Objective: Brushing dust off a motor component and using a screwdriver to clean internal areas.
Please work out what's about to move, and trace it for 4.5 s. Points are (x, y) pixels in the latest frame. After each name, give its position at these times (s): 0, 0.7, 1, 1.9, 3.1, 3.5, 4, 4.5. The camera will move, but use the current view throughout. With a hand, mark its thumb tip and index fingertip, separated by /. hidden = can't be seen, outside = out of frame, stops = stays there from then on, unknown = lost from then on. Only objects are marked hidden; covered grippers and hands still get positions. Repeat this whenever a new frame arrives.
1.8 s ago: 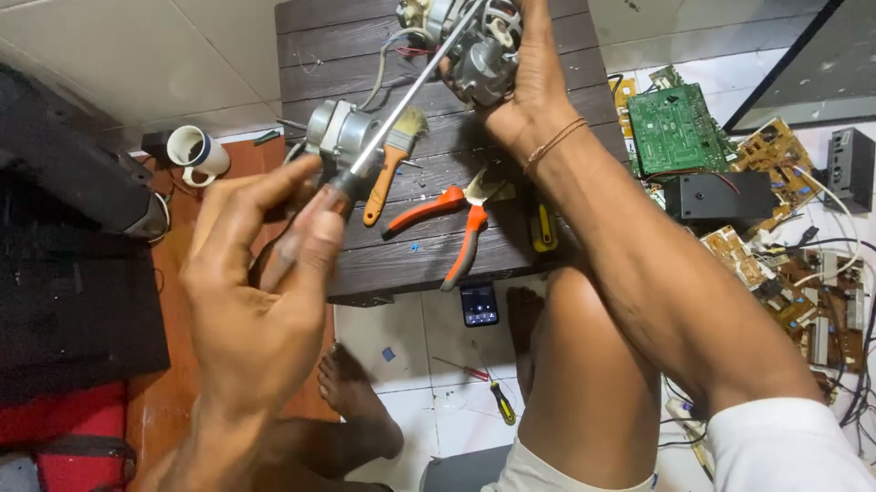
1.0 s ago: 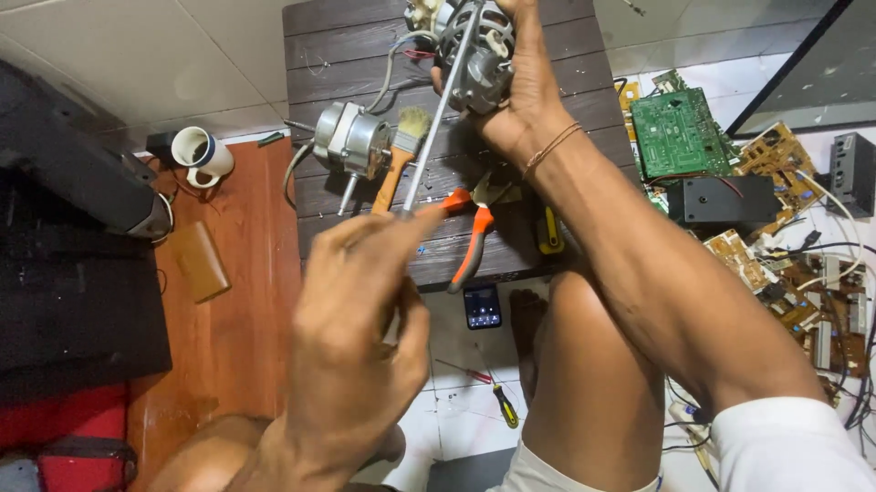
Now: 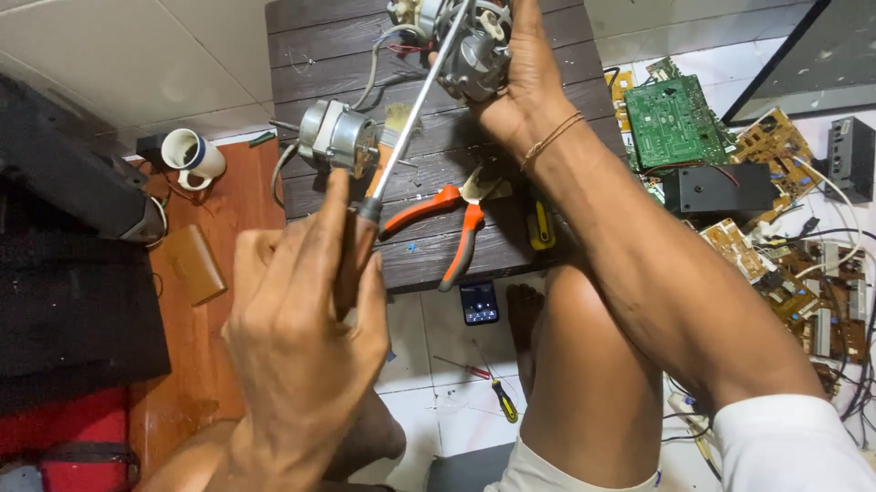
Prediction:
left hand: (371, 257)/(337, 174) (333, 236)/(362, 232) (370, 251)/(355, 185) (301, 233)/(357, 190) (362, 237)/(347, 178) (340, 242)/(375, 197) (327, 259)/(370, 183) (270, 212)/(374, 240)
right hand: outside/(467, 2) outside/(489, 7) outside/(486, 5) outside/(477, 7) outside/(471, 15) outside/(471, 14) outside/(473, 20) outside/(477, 10)

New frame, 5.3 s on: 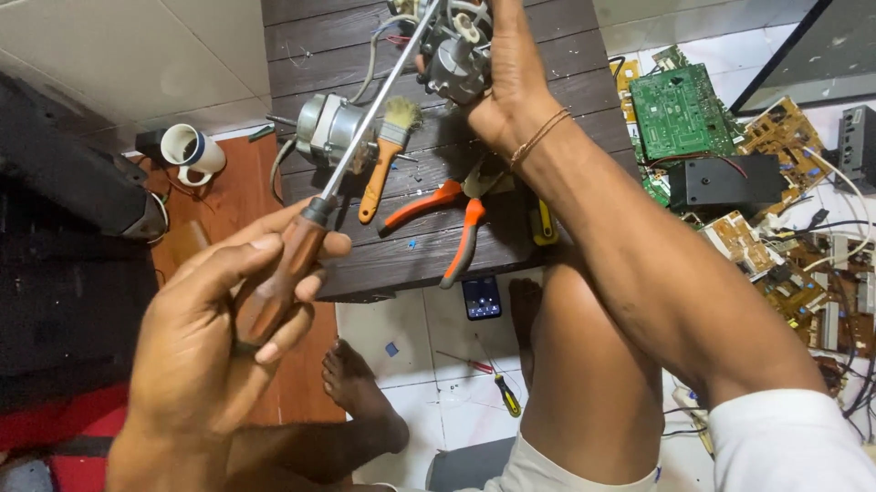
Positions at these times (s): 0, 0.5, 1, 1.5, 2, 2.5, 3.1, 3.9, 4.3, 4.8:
long screwdriver with orange-brown handle: (339, 172) (337, 181) (351, 172) (337, 178) (342, 176) (354, 182) (362, 191) (355, 190) stops
left hand: (259, 245)/(318, 199) (294, 246)/(308, 203) (292, 254)/(318, 200) (318, 261)/(306, 201) (297, 264)/(285, 183) (287, 236)/(335, 206) (297, 262)/(346, 214) (313, 254)/(330, 201) (333, 252)/(328, 201) (334, 262)/(330, 202)
right hand: outside outside/(458, 2) outside outside outside outside outside/(470, 1) outside outside/(469, 5) outside/(462, 8)

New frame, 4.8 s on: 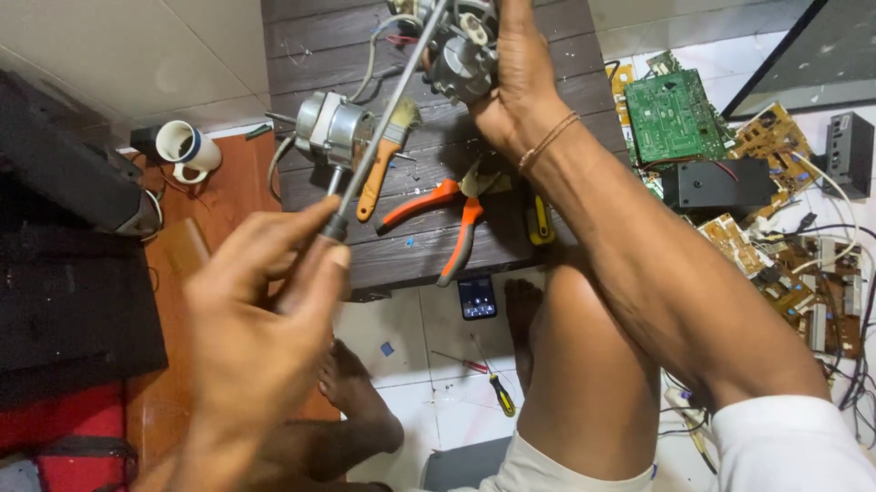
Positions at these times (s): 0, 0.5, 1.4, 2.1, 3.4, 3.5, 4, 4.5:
grey fan motor with vented housing and gearbox: (460, 51) (462, 53) (476, 48) (472, 45) (465, 48) (465, 48) (477, 51) (487, 42)
left hand: (339, 260)/(335, 199) (318, 249)/(358, 234) (345, 272)/(349, 192) (330, 254)/(390, 238) (353, 255)/(413, 313) (359, 248)/(419, 309) (375, 252)/(388, 283) (312, 227)/(330, 279)
right hand: outside/(467, 5) outside/(469, 7) outside outside outside outside outside outside

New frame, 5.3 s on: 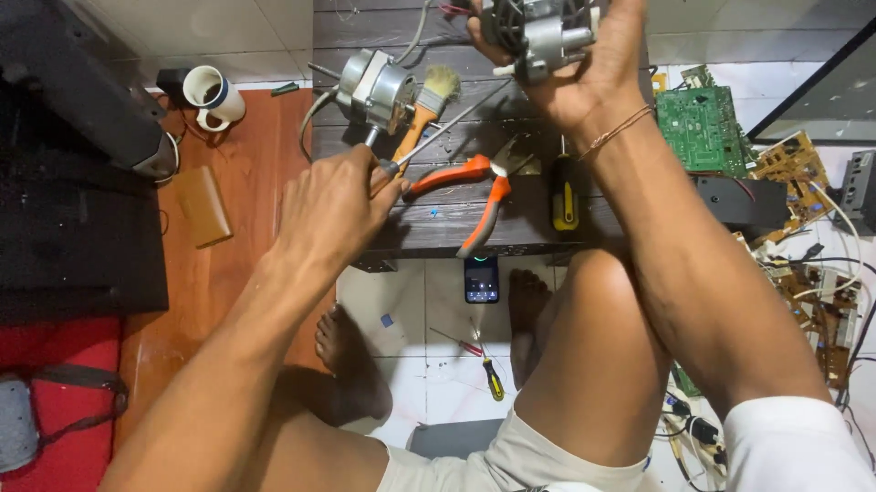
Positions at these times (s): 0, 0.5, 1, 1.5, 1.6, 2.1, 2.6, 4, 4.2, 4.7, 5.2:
grey fan motor with vented housing and gearbox: (539, 27) (551, 26) (539, 23) (540, 14) (538, 13) (533, 12) (514, 19) (495, 25) (492, 21) (529, 28) (569, 17)
long screwdriver with orange-brown handle: (407, 157) (419, 161) (424, 152) (424, 152) (424, 152) (424, 152) (424, 152) (424, 152) (424, 152) (424, 152) (415, 166)
small silver motor with shaft: (375, 89) (375, 89) (375, 89) (375, 87) (373, 87) hidden hidden hidden hidden (396, 86) (396, 86)
thin metal screw: (437, 127) (437, 127) hidden hidden hidden (460, 24) outside hidden hidden hidden hidden
left hand: (395, 182)/(363, 187) (396, 189)/(378, 177) (423, 125)/(423, 122) (434, 125)/(429, 126) (432, 122)/(430, 121) (452, 38)/(450, 42) (465, 8)/(461, 4) outside/(445, 5) outside (414, 139)/(407, 130) (376, 210)/(356, 182)

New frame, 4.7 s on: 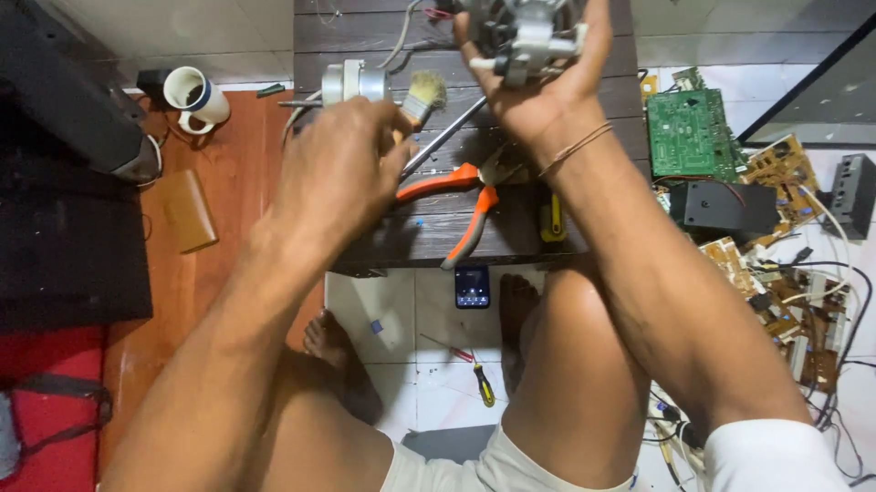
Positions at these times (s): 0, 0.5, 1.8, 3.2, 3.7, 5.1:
grey fan motor with vented housing and gearbox: (526, 30) (567, 18) outside (532, 6) (532, 6) (546, 5)
long screwdriver with orange-brown handle: (418, 160) (409, 170) (417, 123) (410, 124) (414, 126) (395, 114)
left hand: (405, 145)/(398, 135) (369, 214)/(349, 186) (345, 212)/(306, 177) (345, 208)/(303, 172) (357, 199)/(324, 163) (322, 189)/(294, 165)

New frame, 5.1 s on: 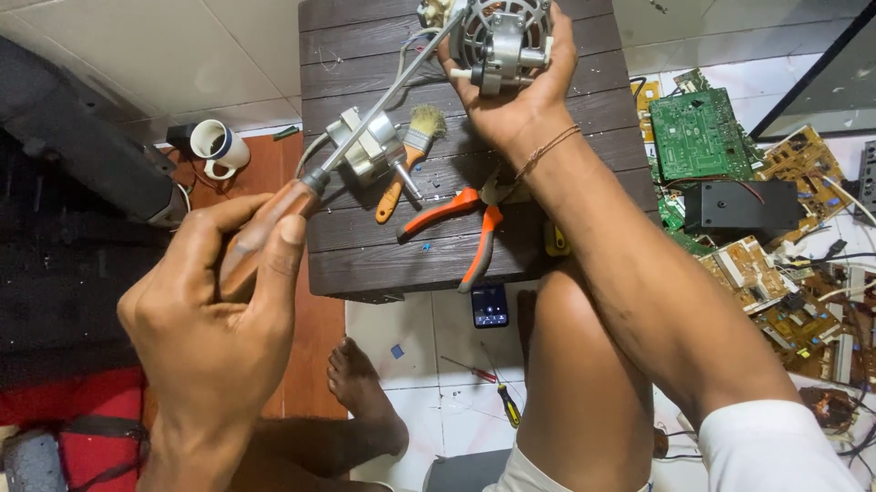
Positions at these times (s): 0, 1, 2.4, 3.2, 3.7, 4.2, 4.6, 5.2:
grey fan motor with vented housing and gearbox: (502, 37) (497, 39) (515, 32) (523, 30) (516, 39) (494, 49) (484, 56) (490, 56)
long screwdriver with orange-brown handle: (335, 157) (336, 157) (372, 157) (364, 164) (361, 160) (410, 210) (381, 187) (367, 177)
left hand: (288, 226)/(262, 207) (293, 224)/(263, 203) (332, 259)/(318, 202) (297, 230)/(228, 154) (288, 246)/(298, 185) (435, 269)/(405, 235) (396, 269)/(366, 202) (279, 316)/(360, 172)
right hand: (551, 5)/outside (547, 5)/(490, 0) outside outside outside outside/(475, 0) outside/(474, 12) outside/(487, 8)

